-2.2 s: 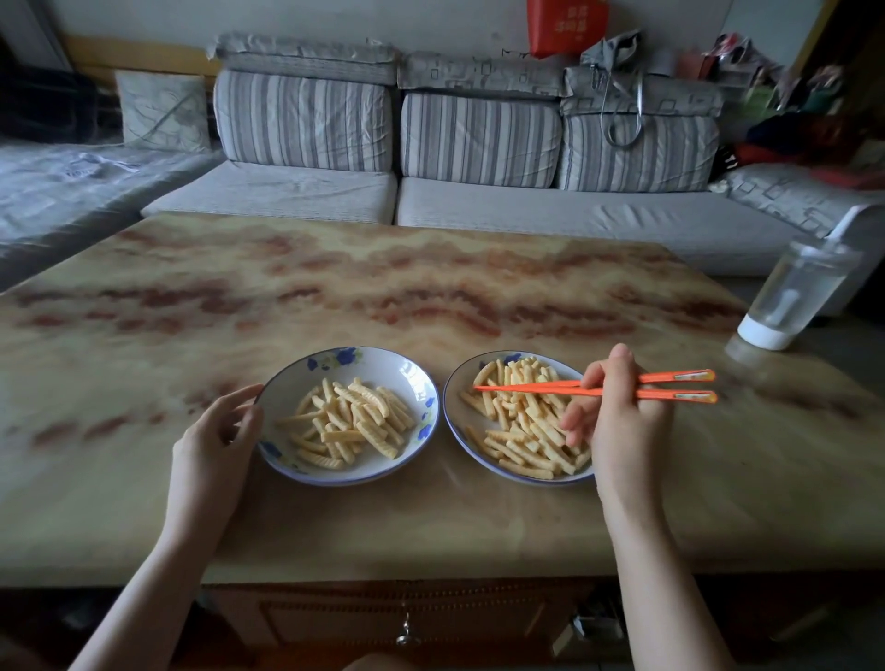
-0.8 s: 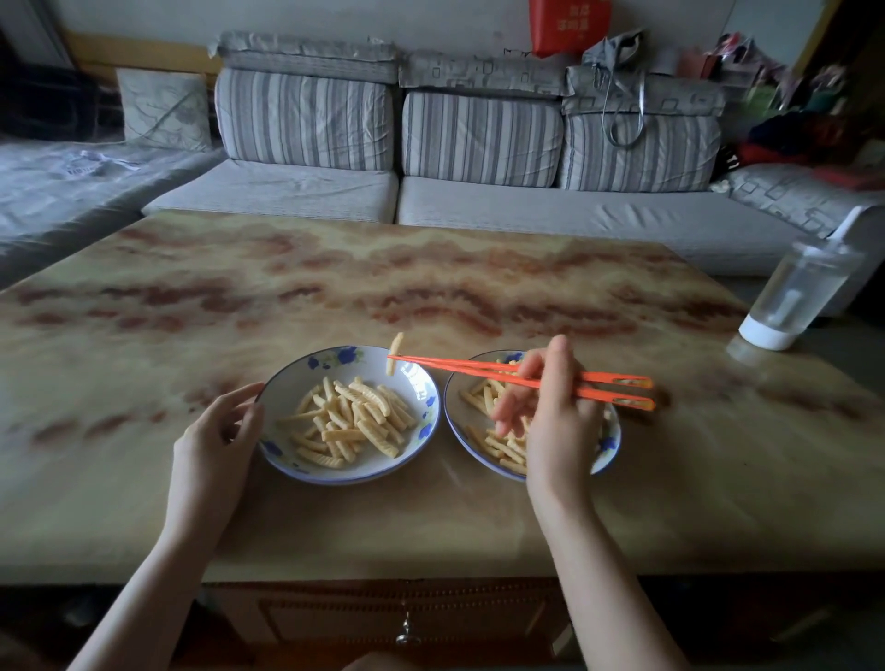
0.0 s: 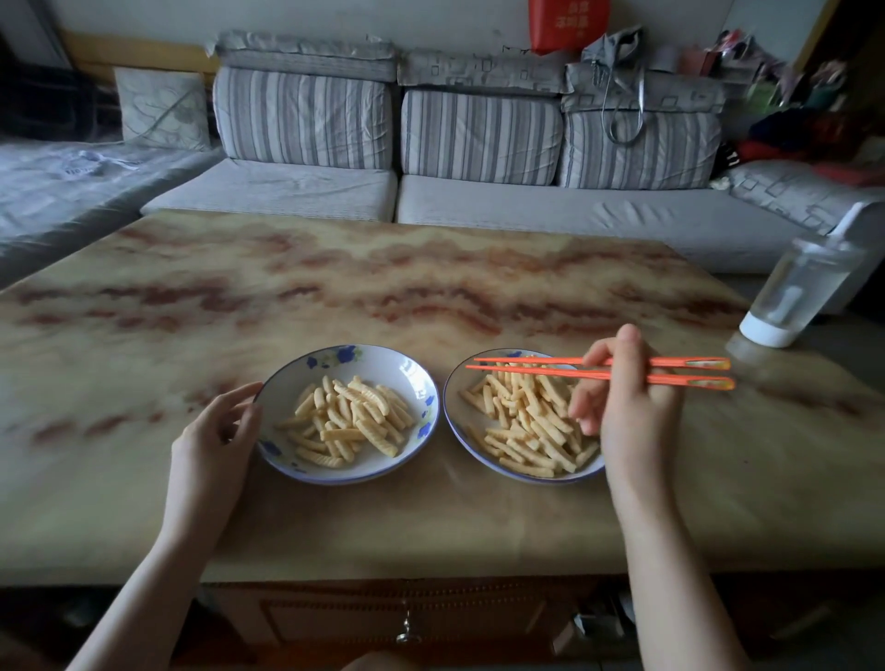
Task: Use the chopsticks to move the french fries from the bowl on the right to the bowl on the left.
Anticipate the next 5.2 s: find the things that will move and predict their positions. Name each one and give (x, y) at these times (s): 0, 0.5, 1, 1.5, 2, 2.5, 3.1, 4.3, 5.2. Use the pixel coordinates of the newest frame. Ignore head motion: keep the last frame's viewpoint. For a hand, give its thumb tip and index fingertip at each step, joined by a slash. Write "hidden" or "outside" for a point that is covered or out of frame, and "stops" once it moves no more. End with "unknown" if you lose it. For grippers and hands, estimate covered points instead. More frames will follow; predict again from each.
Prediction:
pair of orange chopsticks: (600, 369) (601, 386) (506, 385) (558, 374) (620, 390) (586, 390) (560, 383) (580, 396) (485, 379)
pale french fry: (472, 400) (471, 404) (362, 383) hidden hidden hidden hidden hidden hidden
pale french fry: hidden hidden hidden (486, 399) (486, 399) (472, 386) (423, 367) hidden hidden
pale french fry: hidden hidden hidden hidden hidden hidden (480, 399) (474, 394) (373, 382)
right hand: (630, 332)/(589, 369) (621, 340)/(592, 387) (547, 341)/(511, 387) (588, 337)/(549, 375) (634, 346)/(605, 398) (601, 346)/(571, 394) (596, 347)/(558, 387) (590, 351)/(566, 400) (501, 340)/(475, 382)

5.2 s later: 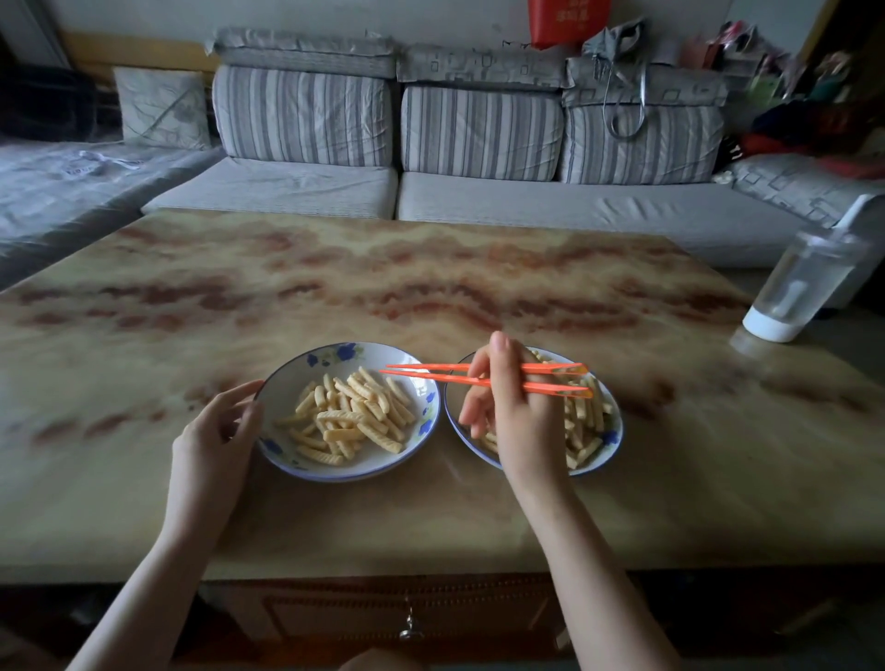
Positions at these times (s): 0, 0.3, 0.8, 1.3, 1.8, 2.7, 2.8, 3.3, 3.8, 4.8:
pair of orange chopsticks: (485, 375) (590, 371) (573, 376) (601, 384) (598, 386) (608, 381) (610, 384) (577, 379) (583, 370) (603, 372)
pale french fry: hidden hidden (477, 390) (477, 397) (464, 381) (403, 391) (403, 391) (403, 391) (403, 391) hidden
pale french fry: hidden hidden hidden hidden hidden (492, 395) (491, 393) (436, 361) hidden hidden
pale french fry: hidden hidden hidden hidden hidden hidden hidden (487, 404) (487, 404) (444, 359)
right hand: (501, 336)/(475, 378) (611, 329)/(574, 371) (585, 335)/(560, 382) (622, 340)/(589, 388) (621, 342)/(583, 386) (623, 334)/(591, 380) (621, 339)/(591, 386) (605, 337)/(566, 380) (612, 328)/(573, 371) (641, 329)/(599, 372)

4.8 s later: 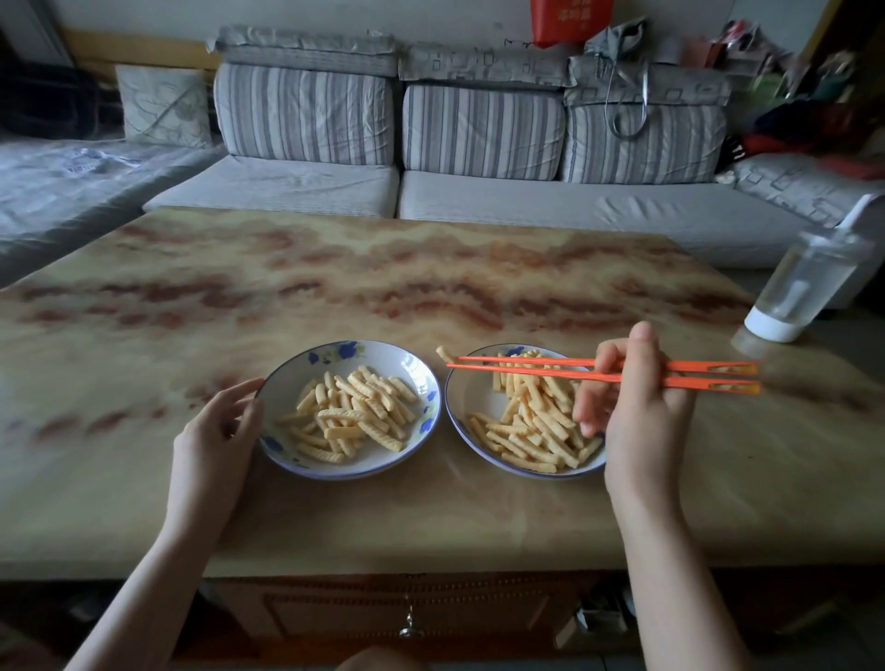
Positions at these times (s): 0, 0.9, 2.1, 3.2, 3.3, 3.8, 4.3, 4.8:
pair of orange chopsticks: (604, 371) (640, 390) (595, 385) (607, 373) (579, 374) (632, 385) (629, 396) (613, 385)
pale french fry: (477, 429) (477, 429) (477, 429) (434, 370) (411, 379) (406, 418) stops
pale french fry: hidden hidden hidden hidden hidden hidden (511, 407) (444, 373)
right hand: (643, 328)/(600, 371) (665, 342)/(629, 388) (620, 337)/(588, 384) (654, 332)/(612, 375) (618, 330)/(579, 375) (651, 336)/(615, 389) (632, 343)/(605, 406) (644, 342)/(603, 392)

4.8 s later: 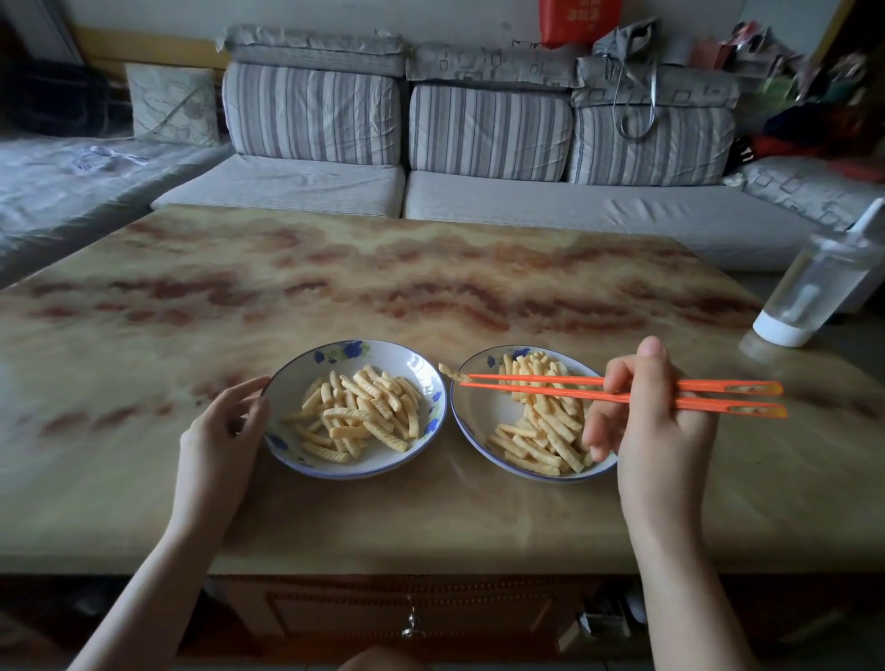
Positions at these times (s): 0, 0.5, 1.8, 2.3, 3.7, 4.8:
pair of orange chopsticks: (622, 389) (478, 394) (566, 385) (569, 386) (632, 377) (550, 372)
pale french fry: (451, 374) (352, 388) hidden hidden hidden hidden
pale french fry: (502, 376) (502, 376) (502, 376) (498, 382) (493, 393) (400, 370)
right hand: (654, 346)/(612, 395) (497, 351)/(464, 399) (569, 338)/(546, 384) (567, 346)/(545, 387) (662, 332)/(621, 377) (589, 329)/(552, 372)

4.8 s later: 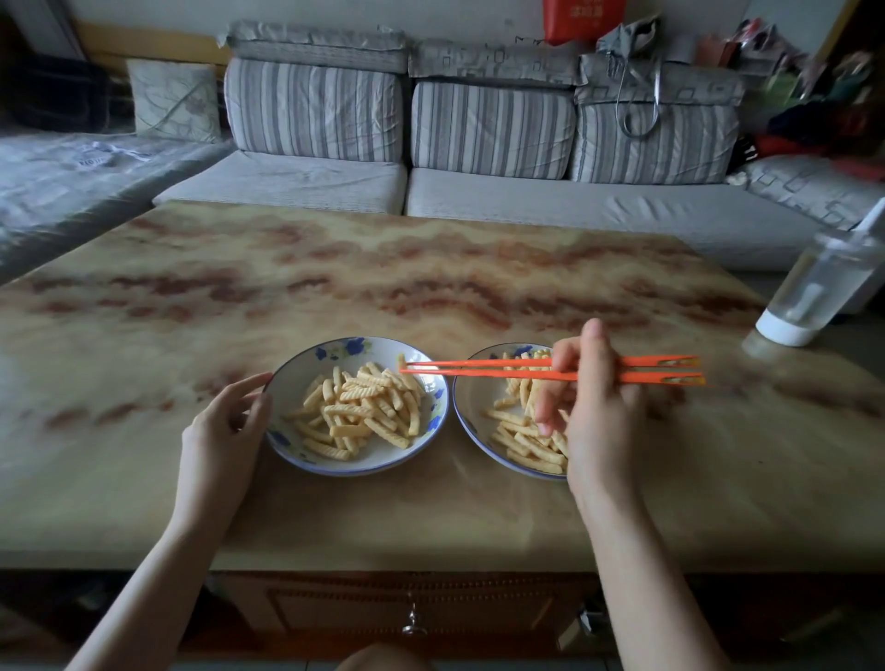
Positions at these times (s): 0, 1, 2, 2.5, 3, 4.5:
pair of orange chopsticks: (553, 369) (655, 380) (534, 379) (660, 395) (643, 382) (668, 387)
pale french fry: (505, 403) (505, 403) (394, 394) hidden hidden hidden
pale french fry: (506, 416) (506, 416) (506, 416) (505, 415) (468, 372) hidden
right hand: (593, 327)/(556, 370) (683, 330)/(644, 377) (569, 332)/(534, 380) (683, 344)/(654, 394) (681, 334)/(641, 382) (698, 334)/(663, 387)

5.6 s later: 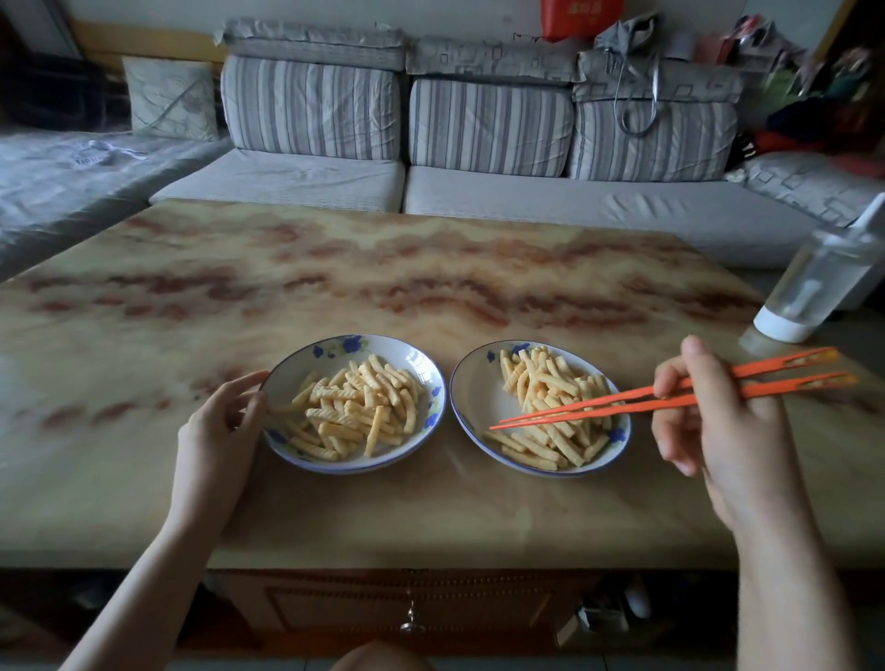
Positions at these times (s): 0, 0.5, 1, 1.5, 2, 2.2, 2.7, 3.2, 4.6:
pair of orange chopsticks: (671, 397) (669, 392) (599, 378) (471, 403) (656, 380) (659, 384) (629, 382) (501, 392) (591, 384)
pale french fry: (505, 440) (494, 411) (442, 373) (357, 414) hidden hidden hidden hidden hidden
pale french fry: hidden hidden (493, 411) (493, 411) (493, 411) (493, 411) (480, 405) (364, 415) hidden
right hand: (696, 337)/(665, 394) (701, 336)/(669, 389) (634, 330)/(595, 381) (479, 358)/(455, 411) (686, 328)/(644, 377) (689, 331)/(649, 380) (662, 327)/(628, 377) (523, 335)/(495, 396) (607, 336)/(567, 382)

